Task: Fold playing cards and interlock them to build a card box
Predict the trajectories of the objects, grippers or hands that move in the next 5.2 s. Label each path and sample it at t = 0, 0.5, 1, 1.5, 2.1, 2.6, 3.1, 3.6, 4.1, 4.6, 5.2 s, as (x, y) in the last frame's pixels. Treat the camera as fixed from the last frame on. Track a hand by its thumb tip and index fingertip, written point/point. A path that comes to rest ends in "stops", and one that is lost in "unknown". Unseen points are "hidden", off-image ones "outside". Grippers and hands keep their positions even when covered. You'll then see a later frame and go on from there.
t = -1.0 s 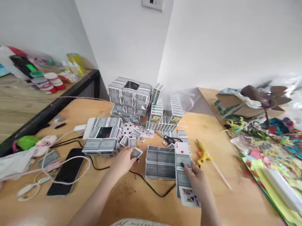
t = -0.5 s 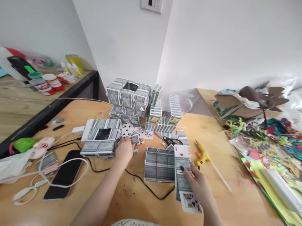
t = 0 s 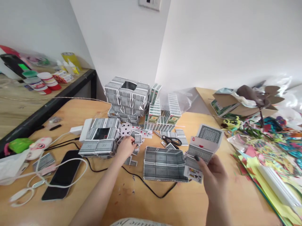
panel of joined cards with red ace: (203, 149) (164, 159) (165, 156) stops
bunch of folded playing cards: (134, 143) (130, 157) (144, 153) (152, 152) (145, 149) (159, 145) (158, 147) (147, 152) (149, 151) (146, 147) (152, 149)
left hand: (135, 144)/(134, 142) (126, 161)/(130, 153) (141, 148)/(144, 149) (136, 154)/(136, 144) (137, 147)/(141, 149) (142, 147)/(140, 142) (148, 143)/(147, 140) (138, 143)/(140, 141) (140, 157)/(147, 154) (138, 149)/(139, 153) (138, 152)/(142, 155)
right hand: (197, 159)/(199, 155) (173, 164)/(173, 168) (152, 152)/(152, 150) (152, 150)/(154, 151) (148, 148)/(150, 153) (161, 144)/(162, 142) (159, 148)/(160, 148) (147, 150)/(148, 152) (152, 151)/(151, 147) (149, 150)/(149, 146) (150, 150)/(152, 145)

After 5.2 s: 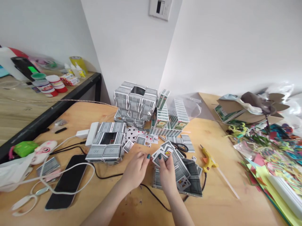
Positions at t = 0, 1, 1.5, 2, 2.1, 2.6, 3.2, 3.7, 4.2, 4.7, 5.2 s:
bunch of folded playing cards: (162, 155) (156, 156) (170, 155) (170, 154) (170, 154) (161, 154) (169, 158) (169, 155) (164, 155) (167, 156) (159, 152)
left hand: (148, 158)/(151, 162) (147, 154)/(149, 152) (147, 146)/(149, 142) (154, 147)/(153, 147) (150, 145)/(149, 145) (153, 152)/(151, 148) (150, 139)/(154, 136) (148, 142)/(151, 146) (154, 149)/(151, 157) (142, 131)/(143, 132) (153, 152)/(153, 158)
right hand: (160, 156)/(161, 151) (160, 157)/(160, 152) (168, 159)/(170, 149) unknown

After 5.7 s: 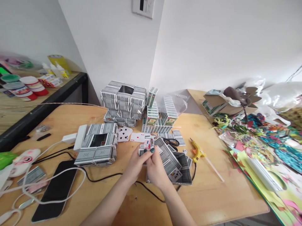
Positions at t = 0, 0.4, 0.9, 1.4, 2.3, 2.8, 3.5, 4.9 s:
open tray made of playing cards: (174, 169) (174, 169) (157, 156) (153, 147) stops
bunch of folded playing cards: (147, 148) (141, 151) (137, 149) (142, 148) (156, 148) (153, 147) (148, 146) (158, 149)
left hand: (150, 150)/(151, 144) (147, 149)/(146, 145) (144, 149)/(140, 145) (147, 148)/(144, 145) (159, 149)/(155, 144) (161, 153)/(154, 144) (156, 150)/(151, 144) (162, 152)/(157, 146)
right hand: (147, 153)/(146, 143) (162, 153)/(163, 141) (170, 155)/(167, 149) (171, 152)/(172, 152) (168, 153)/(168, 152) (158, 174)/(152, 167) (183, 159)/(180, 158) (173, 147)/(171, 146)

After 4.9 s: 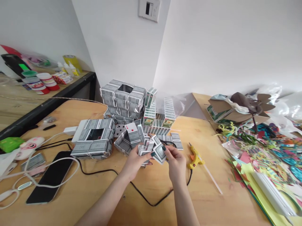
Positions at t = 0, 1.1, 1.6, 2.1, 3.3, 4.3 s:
open tray made of playing cards: (128, 142) (128, 142) (128, 142) (128, 142) (153, 161) (139, 172)
bunch of folded playing cards: (150, 149) (145, 146) (145, 152) (146, 162) (102, 146) (110, 144)
left hand: (153, 153)/(149, 146) (150, 149)/(146, 142) (149, 151)/(150, 145) (149, 154)/(155, 156) (109, 146)/(111, 143) (115, 147)/(115, 142)
right hand: (165, 149)/(164, 148) (158, 151)/(159, 150) (163, 151)/(162, 150) (160, 155)/(154, 159) (174, 164)/(173, 153) (142, 166)/(137, 161)

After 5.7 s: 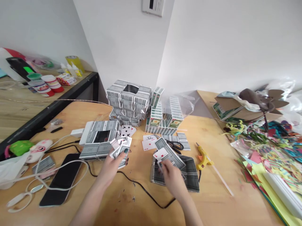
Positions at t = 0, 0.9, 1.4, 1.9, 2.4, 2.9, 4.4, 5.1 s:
bunch of folded playing cards: (121, 149) (139, 148) (145, 146) (146, 148) (145, 144) (155, 152) (160, 157) (155, 159)
left hand: (125, 151)/(125, 146) (142, 150)/(140, 139) (152, 156)/(144, 136) (151, 155)/(147, 137) (149, 150)/(147, 135) (159, 154)/(159, 143) (160, 165)/(168, 149) (158, 168)/(166, 157)
right hand: (164, 164)/(161, 167) (143, 153)/(152, 129) (144, 144)/(150, 133) (148, 143)/(146, 139) (150, 148)/(157, 131) (158, 155)/(159, 138) (152, 165)/(152, 150) (146, 168)/(146, 157)

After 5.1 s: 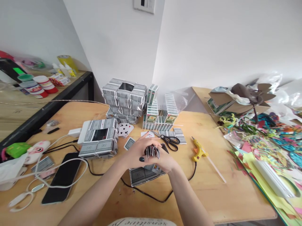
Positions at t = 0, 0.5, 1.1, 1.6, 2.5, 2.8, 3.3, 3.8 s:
panel of joined cards with red ace: (151, 168) (151, 168) (151, 168) (151, 168) (137, 159) (140, 156) stops
bunch of folded playing cards: (152, 152) (151, 156) (150, 148) (146, 145) (130, 142) (95, 125) (103, 127) (103, 129)
left hand: (154, 160)/(161, 149) (147, 165)/(158, 151) (142, 149)/(148, 141) (143, 155)/(146, 141) (129, 140)/(132, 135) (94, 126)/(93, 121) (102, 133)/(101, 124) (105, 134)/(99, 125)
right hand: (143, 161)/(143, 151) (147, 168)/(142, 158) (150, 153)/(147, 150) (149, 148)/(147, 154) (136, 151)/(132, 152) (149, 153)/(146, 151) (155, 155)/(153, 153) (156, 157)/(153, 156)

